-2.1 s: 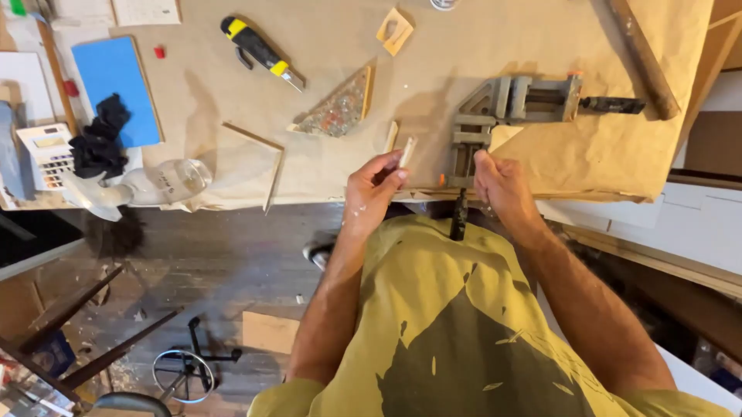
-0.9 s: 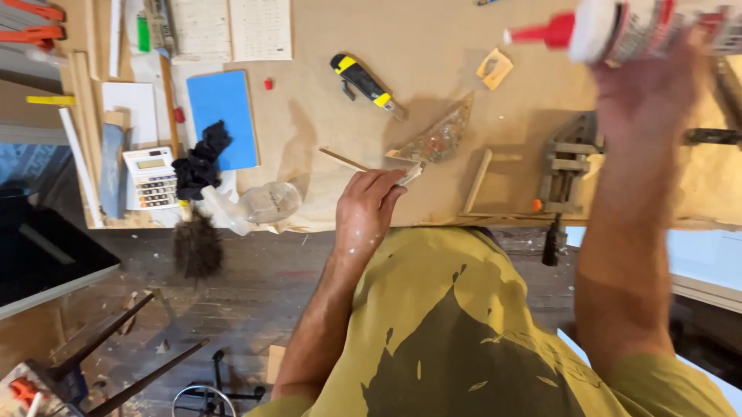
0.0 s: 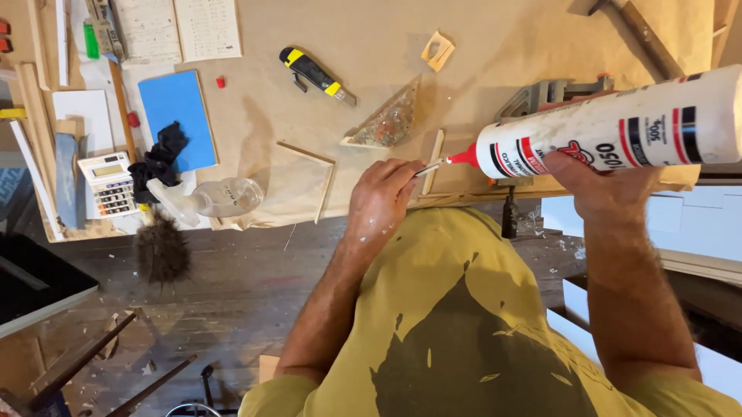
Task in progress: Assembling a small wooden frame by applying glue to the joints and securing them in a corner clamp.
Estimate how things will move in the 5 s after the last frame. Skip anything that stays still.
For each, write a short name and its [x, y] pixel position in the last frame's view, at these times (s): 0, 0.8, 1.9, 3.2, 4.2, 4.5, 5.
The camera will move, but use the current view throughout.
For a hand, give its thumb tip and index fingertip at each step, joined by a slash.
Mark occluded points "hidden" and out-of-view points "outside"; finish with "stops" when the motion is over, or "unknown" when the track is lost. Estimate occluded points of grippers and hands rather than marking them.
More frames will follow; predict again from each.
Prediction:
white glue bottle with red nozzle: [603, 133] [654, 180] [600, 165] [601, 153] [694, 179] [730, 214] outside
thin wooden strip: [428, 169] [432, 171] [437, 173] [435, 167] [451, 150] [519, 123] [540, 92]
left hand: [416, 179]/[421, 162] [422, 183]/[426, 169] [424, 184]/[429, 167] [422, 180]/[424, 167] [443, 150]/[449, 140] [514, 103]/[523, 111] [539, 98]/[540, 96]
right hand: [547, 151]/[623, 89] [610, 154]/[562, 180] [544, 174]/[610, 124] [540, 166]/[613, 112] [714, 189]/[706, 170] outside/[726, 195] outside/[720, 239]

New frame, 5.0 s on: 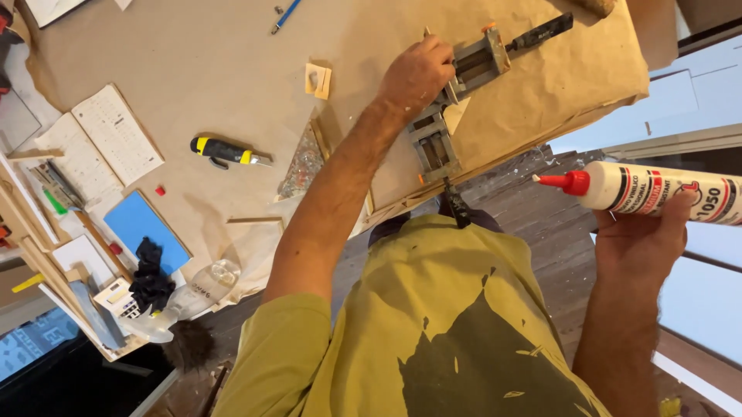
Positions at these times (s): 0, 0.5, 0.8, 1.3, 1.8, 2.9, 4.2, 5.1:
white glue bottle with red nozzle: [661, 193] [636, 175] [632, 181] [456, 154] [244, 81] [225, 89] stops
thin wooden strip: [369, 202] [369, 202] [369, 202] [369, 202] hidden [369, 165] [425, 120] [419, 118]
speckled triangular block: [305, 164] [305, 164] [305, 164] [305, 164] [305, 164] [305, 164] [305, 164] [367, 95]
left hand: [441, 77]/[441, 77] [447, 73]/[437, 87] [442, 91]/[436, 96] [374, 206]/[378, 201] [309, 248]/[317, 239] [385, 160]/[382, 150] [399, 138]/[403, 129] [351, 101]/[350, 82]
right hand: [689, 195]/[666, 170] [664, 178]/[648, 154] [656, 184]/[634, 161] [487, 128]/[452, 143] [260, 62]/[237, 98] [526, 190]/[513, 227] [511, 73]/[509, 115] unknown

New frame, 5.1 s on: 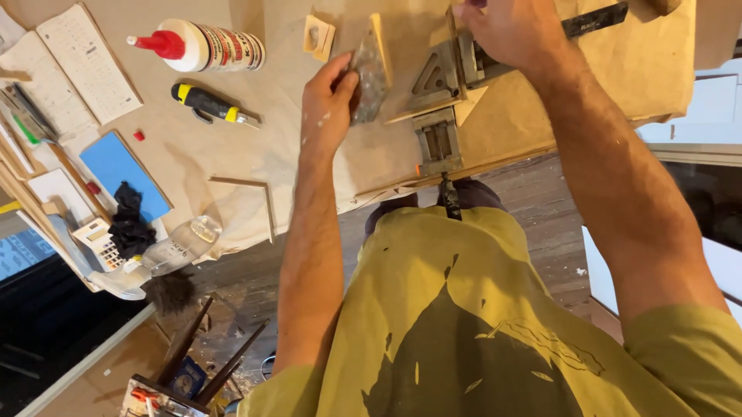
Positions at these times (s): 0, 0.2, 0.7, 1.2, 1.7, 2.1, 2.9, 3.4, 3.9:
speckled triangular block: [369, 75] [347, 89] [293, 126] stops
left hand: [349, 80]/[352, 56] [330, 93]/[334, 72] [338, 122]/[335, 108] [408, 112]/[404, 110] [406, 114]/[404, 114] [406, 113]/[404, 110] [401, 105]/[396, 96] [448, 28]/[464, 23] [450, 34]/[451, 36]

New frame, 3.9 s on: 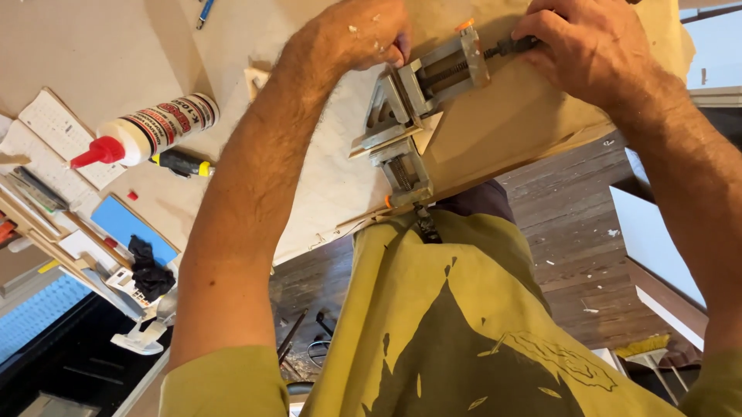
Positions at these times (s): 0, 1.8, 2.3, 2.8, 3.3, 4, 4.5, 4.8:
thin wooden strip: [402, 93] [414, 96] [415, 83] stops
left hand: [400, 65]/[402, 66] [412, 64]/[411, 64] [360, 142]/[361, 136] [329, 234]/[331, 229] [315, 232]/[317, 228] [156, 190]/[156, 193] [212, 3]/outside [201, 5]/outside

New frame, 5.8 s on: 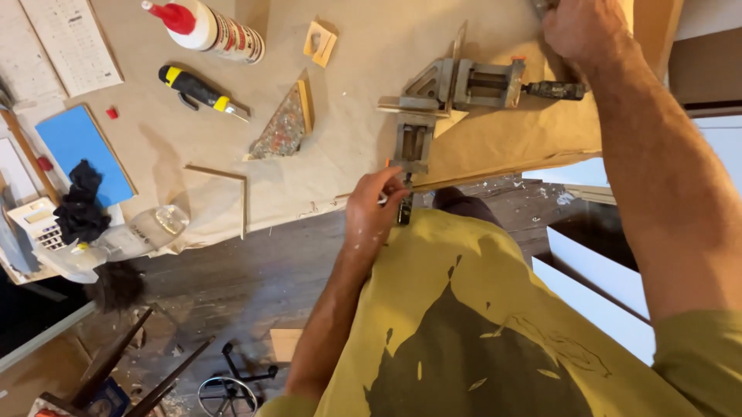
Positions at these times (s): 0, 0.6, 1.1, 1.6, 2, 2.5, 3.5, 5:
wooden-handled hammer: [547, 9] [532, 103] [508, 143] [504, 146] [533, 158] [525, 168] [478, 145] [487, 155]
left hand: [406, 191]/[401, 168] [459, 187]/[451, 170] [465, 196]/[463, 178] [464, 191]/[462, 194] [438, 111]/[443, 120] [439, 115]/[444, 115] [442, 114]/[440, 112] [433, 129]/[433, 95]
right hand: [537, 22]/[559, 5] [496, 152]/[501, 157] [466, 192]/[467, 191] [468, 193]/[471, 191] [512, 193]/[511, 204] [508, 199]/[511, 214] [480, 181]/[485, 175] [500, 220]/[513, 183]

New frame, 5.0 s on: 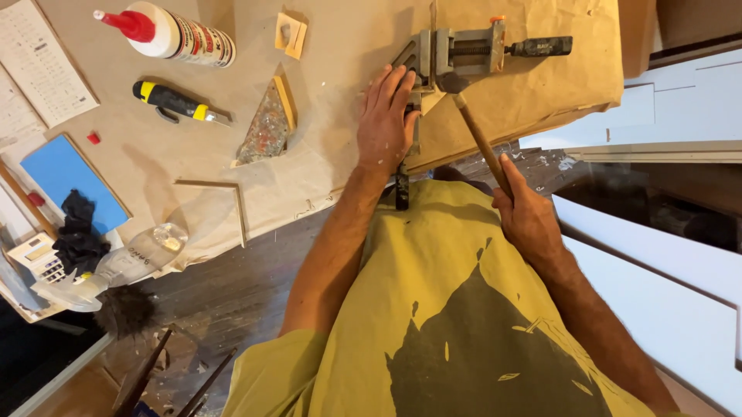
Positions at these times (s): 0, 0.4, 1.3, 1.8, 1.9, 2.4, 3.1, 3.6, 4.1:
metal corner clamp: [431, 65] [431, 65] [431, 65] [431, 65] [431, 65] [424, 78] [437, 123] [415, 100] [410, 92]
wooden-handled hammer: [475, 130] [468, 128] [467, 131] [469, 127] [492, 119] outside outside stops
left hand: [417, 112]/[412, 76] [418, 111]/[412, 76] [415, 114]/[411, 78] [414, 109]/[411, 77] [414, 114]/[411, 76] [404, 183]/[384, 180] [401, 210]/[386, 211] [334, 190]/[359, 204] [337, 184]/[362, 200]
right hand: [497, 194]/[506, 154] [491, 191]/[494, 151] [488, 189]/[493, 154] [495, 184]/[497, 149] [508, 169]/[513, 138] outside [515, 147]/[533, 132] [500, 124]/[513, 107] [495, 123]/[513, 102]

